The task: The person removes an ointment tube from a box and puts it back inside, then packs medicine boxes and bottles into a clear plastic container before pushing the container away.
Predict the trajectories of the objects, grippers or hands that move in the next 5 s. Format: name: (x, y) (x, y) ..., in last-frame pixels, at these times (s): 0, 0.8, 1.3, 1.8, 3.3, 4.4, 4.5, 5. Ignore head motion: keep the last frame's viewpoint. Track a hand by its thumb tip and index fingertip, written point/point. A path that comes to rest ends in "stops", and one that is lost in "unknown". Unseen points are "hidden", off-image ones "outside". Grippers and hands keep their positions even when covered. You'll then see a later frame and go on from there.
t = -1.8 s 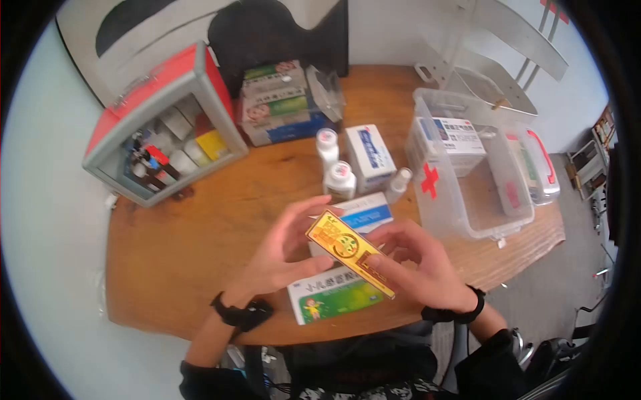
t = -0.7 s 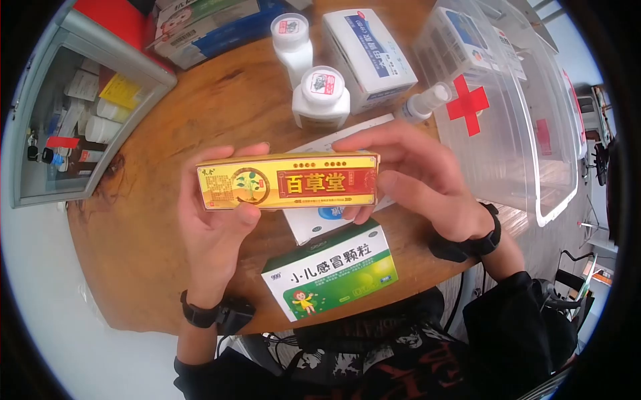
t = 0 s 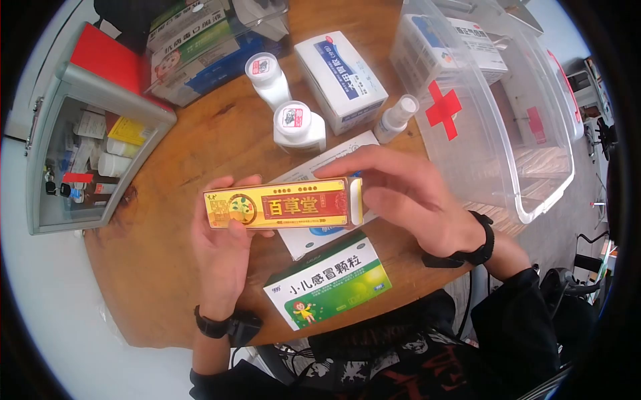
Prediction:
yellow ointment box: (279, 204) (271, 209) (270, 208) (269, 204) (260, 197) (272, 201) (274, 200) (282, 203)
left hand: (236, 219)/(228, 177) (252, 235)/(221, 185) (255, 235)/(220, 186) (251, 228)/(221, 181) (237, 219)/(199, 174) (247, 222)/(216, 183) (249, 224)/(220, 187) (251, 234)/(230, 179)
right hand: (371, 198)/(327, 170) (356, 192)/(326, 170) (350, 194)/(324, 166) (346, 196)/(320, 163) (347, 200)/(318, 175) (358, 191)/(332, 180) (360, 190)/(335, 183) (364, 185)/(343, 187)

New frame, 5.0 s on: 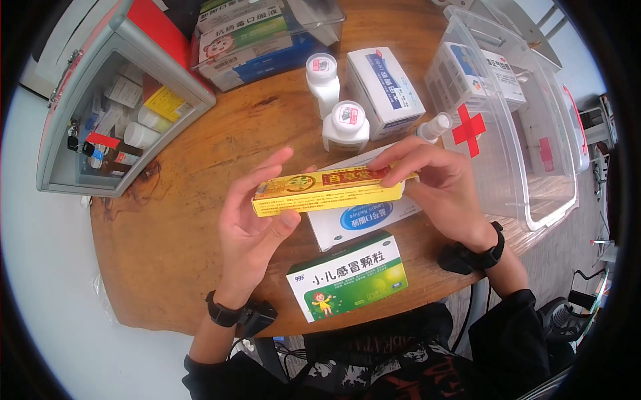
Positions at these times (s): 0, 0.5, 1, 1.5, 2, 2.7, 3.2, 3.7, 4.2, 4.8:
yellow ointment box: (327, 191) (329, 195) (327, 195) (325, 195) (326, 196) (329, 197) (323, 194) (324, 193) (319, 192) (311, 192)
left hand: (296, 216)/(279, 162) (310, 228)/(285, 169) (309, 226)/(289, 172) (304, 221)/(285, 168) (306, 222)/(287, 167) (311, 226)/(292, 169) (307, 222)/(285, 166) (308, 229)/(278, 171) (302, 230)/(264, 172) (292, 225)/(257, 167)
right hand: (398, 187)/(384, 183) (401, 190)/(385, 188) (399, 193)/(382, 188) (397, 194)/(382, 170) (397, 198)/(384, 169) (399, 200)/(384, 168) (400, 193)/(383, 162) (396, 179)/(385, 153) (392, 178)/(389, 150) (391, 187)/(384, 157)

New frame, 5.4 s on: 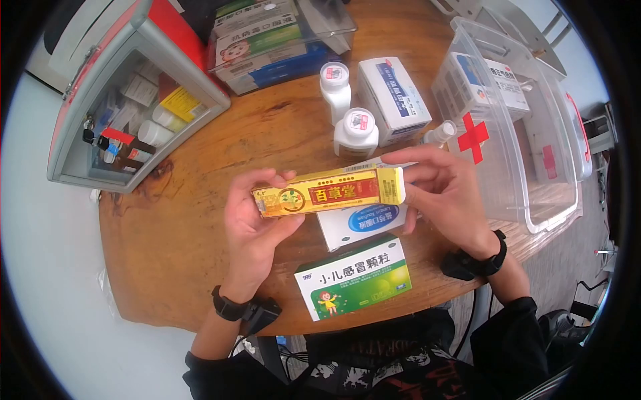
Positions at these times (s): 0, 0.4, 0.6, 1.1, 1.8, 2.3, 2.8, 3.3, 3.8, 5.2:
yellow ointment box: (320, 193) (320, 189) (321, 190) (326, 184) (319, 184) (305, 180) (293, 184) (287, 186) (286, 189) (267, 181)
left hand: (302, 223)/(271, 169) (301, 217)/(276, 170) (302, 217)/(277, 170) (307, 217)/(285, 170) (303, 217)/(280, 166) (281, 208)/(254, 143) (250, 192)/(258, 140) (259, 212)/(275, 139) (267, 224)/(277, 142) (234, 195)/(257, 138)
right hand: (399, 186)/(386, 154) (399, 180)/(385, 152) (402, 178)/(386, 151) (407, 167)/(402, 137) (398, 178)/(396, 138) (388, 198)/(389, 160) (372, 237)/(380, 197) (364, 248)/(374, 206) (360, 253)/(371, 213) (359, 251)/(356, 220)

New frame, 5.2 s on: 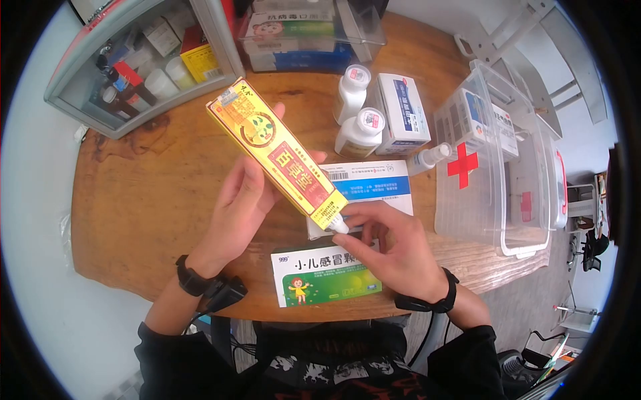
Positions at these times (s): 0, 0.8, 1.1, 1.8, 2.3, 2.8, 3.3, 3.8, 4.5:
yellow ointment box: (275, 152) (245, 136) (249, 139) (246, 138) (255, 146) (263, 151) (281, 162) (302, 178) (311, 187)
ointment tube with white cap: (337, 223) (342, 182) (352, 190) (348, 196) (360, 186) (373, 171) (362, 185) hidden hidden
left hand: (246, 153)/(272, 112) (215, 134)/(245, 109) (226, 138)/(255, 113) (221, 135)/(256, 124) (230, 137)/(269, 135) (242, 143)/(274, 140) (263, 155)/(292, 149) (279, 164)/(311, 163) (295, 179)/(322, 174)
right hand: (342, 242)/(345, 212) (383, 198)/(374, 175) (381, 199)/(381, 182) (376, 206)/(384, 186) (396, 199)/(407, 181) (405, 188)/(414, 179) (396, 202)/(383, 176) (371, 222)/(378, 192) (373, 234)/(385, 218)

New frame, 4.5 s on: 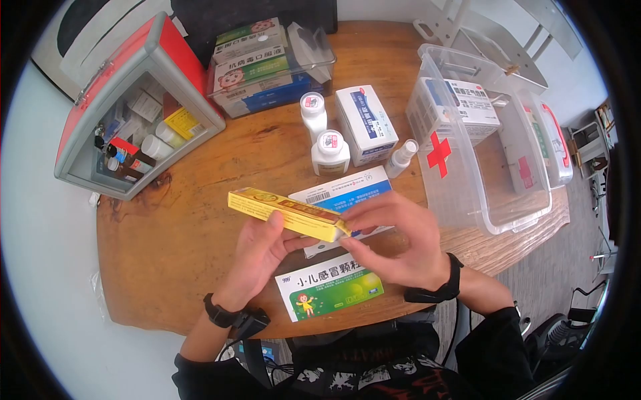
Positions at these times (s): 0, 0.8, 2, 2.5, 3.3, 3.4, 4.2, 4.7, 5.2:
yellow ointment box: (287, 214) (297, 232) (476, 87) (465, 84) stops
white and blue oral liquid box: (343, 206) (343, 206) (343, 206) (343, 206) (343, 206) (343, 206) (344, 211) (342, 211) (340, 231)
left hand: (272, 211)/(300, 200) (286, 229)/(303, 210) (267, 214)/(299, 222) (271, 220)/(297, 225) (255, 216)/(271, 222) (254, 217)/(269, 221) (275, 217)/(285, 190) (267, 216)/(279, 191) (286, 233)/(300, 215)
right hand: (348, 244)/(353, 228) (344, 270)/(353, 256) (523, 88)/(517, 83) (490, 112)/(478, 101) (373, 301)/(355, 257) (376, 306)/(358, 261) (379, 252)/(398, 210) (385, 236)/(399, 212) (410, 214)/(405, 194)

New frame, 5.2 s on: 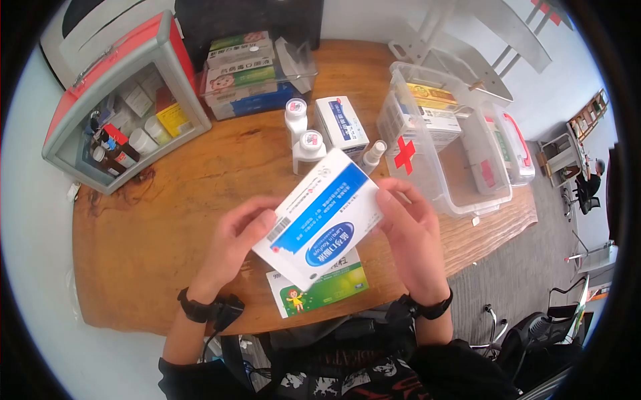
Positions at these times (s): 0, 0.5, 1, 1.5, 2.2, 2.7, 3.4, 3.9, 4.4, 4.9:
yellow ointment box: (432, 97) (432, 97) (432, 97) (432, 97) (447, 100) (425, 84) (436, 70) (438, 81) (438, 165) (449, 163)
white and blue oral liquid box: (319, 219) (308, 196) (310, 228) (438, 225) (483, 235) (514, 197) (444, 107) stops
left hand: (272, 216)/(283, 203) (282, 225)/(283, 197) (241, 208)/(277, 202) (245, 222)/(296, 220) (466, 109)/(463, 99) (431, 96)/(426, 70) (466, 87)/(429, 67) (467, 99)/(440, 71) (452, 173)/(454, 153) (462, 168)/(466, 153)
right hand: (382, 195)/(377, 182) (346, 240)/(349, 205) (355, 255)/(369, 213) (506, 247)/(503, 204) (519, 261)/(512, 239) (554, 229)/(542, 207) (487, 135)/(473, 127) (509, 135)/(494, 126) (503, 171)/(498, 167) (503, 173)/(496, 169)

